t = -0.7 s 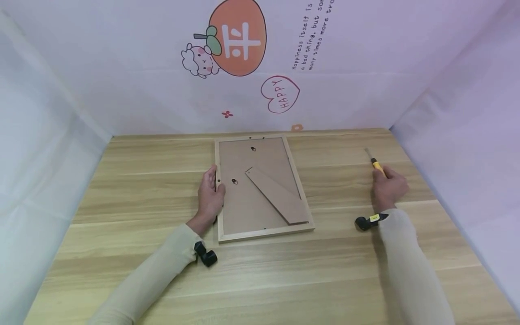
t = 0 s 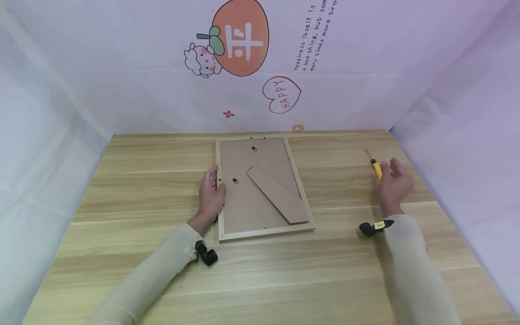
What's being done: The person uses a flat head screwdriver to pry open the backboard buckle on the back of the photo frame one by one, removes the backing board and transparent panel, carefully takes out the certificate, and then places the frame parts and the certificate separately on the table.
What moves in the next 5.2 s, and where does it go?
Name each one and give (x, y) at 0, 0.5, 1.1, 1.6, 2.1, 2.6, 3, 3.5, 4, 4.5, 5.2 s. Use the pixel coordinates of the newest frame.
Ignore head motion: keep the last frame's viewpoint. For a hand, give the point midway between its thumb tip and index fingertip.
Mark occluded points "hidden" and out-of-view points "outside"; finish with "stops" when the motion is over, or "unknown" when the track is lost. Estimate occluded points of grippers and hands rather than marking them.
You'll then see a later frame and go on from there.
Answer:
wooden photo frame: (261, 187) (261, 187) (261, 187) (260, 187) (262, 193) (264, 203) (266, 208) (266, 209) (263, 208) (260, 195) (264, 189)
brown backing board with stand: (261, 185) (261, 185) (261, 185) (260, 185) (262, 191) (264, 202) (266, 207) (266, 208) (263, 206) (260, 193) (264, 187)
left hand: (225, 174) (225, 174) (225, 174) (225, 173) (216, 168) (208, 160) (220, 167) (222, 171) (212, 178) (208, 184) (211, 198)
right hand: (393, 160) (359, 157) (316, 171) (302, 178) (302, 177) (301, 178) (300, 179) (301, 180) (313, 173) (327, 165) (318, 172)

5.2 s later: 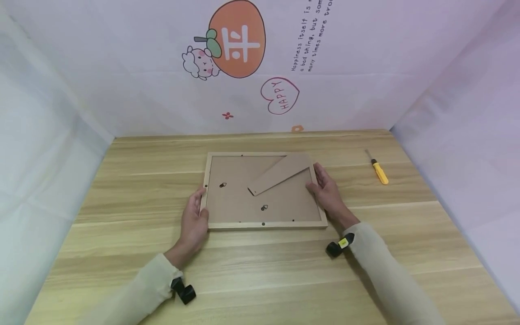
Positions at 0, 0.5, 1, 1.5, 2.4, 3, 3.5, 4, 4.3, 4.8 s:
left hand: (210, 199) (209, 200) (210, 186) (210, 186) unknown
right hand: (317, 172) (317, 172) (317, 173) (316, 173) (278, 175) (260, 192) stops

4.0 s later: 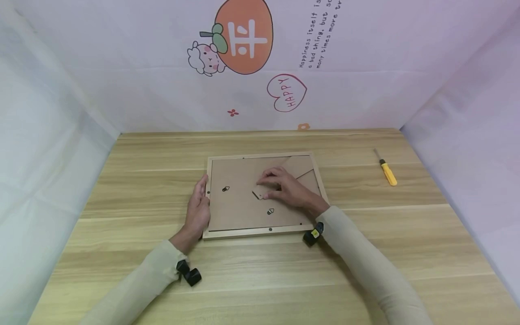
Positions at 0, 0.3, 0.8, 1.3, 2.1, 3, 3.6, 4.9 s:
right hand: (265, 191) (265, 189) (264, 190) (263, 192) (284, 174) (282, 180) (283, 181) (286, 175)

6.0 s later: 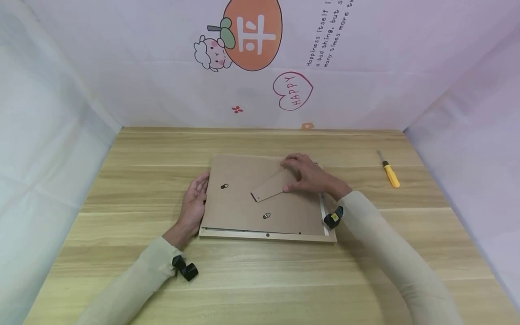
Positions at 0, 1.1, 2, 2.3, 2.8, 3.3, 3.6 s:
brown backing board with stand: (262, 194) (263, 193) (263, 193) (263, 193) (263, 194) (269, 185) (271, 181)
right hand: (287, 178) (272, 164) (270, 159) (272, 159) (273, 159) (284, 149) (291, 144)

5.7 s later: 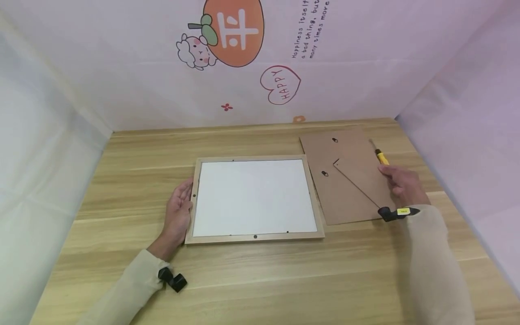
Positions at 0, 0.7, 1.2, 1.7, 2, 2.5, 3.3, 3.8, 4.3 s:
right hand: (385, 169) (382, 166) (387, 164) (390, 162) (383, 158) (336, 162) (311, 171) stops

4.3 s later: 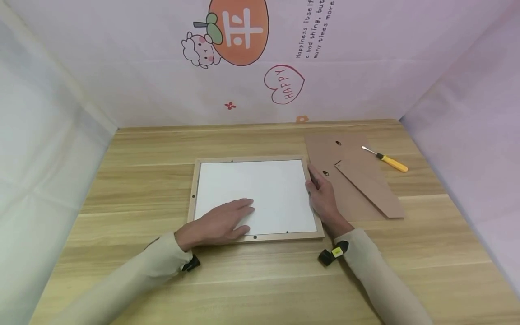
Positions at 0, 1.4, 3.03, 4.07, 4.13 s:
pink-bordered certificate: (253, 196) (254, 187) (146, 175) hidden hidden
left hand: (255, 218) (247, 217) (109, 165) unknown

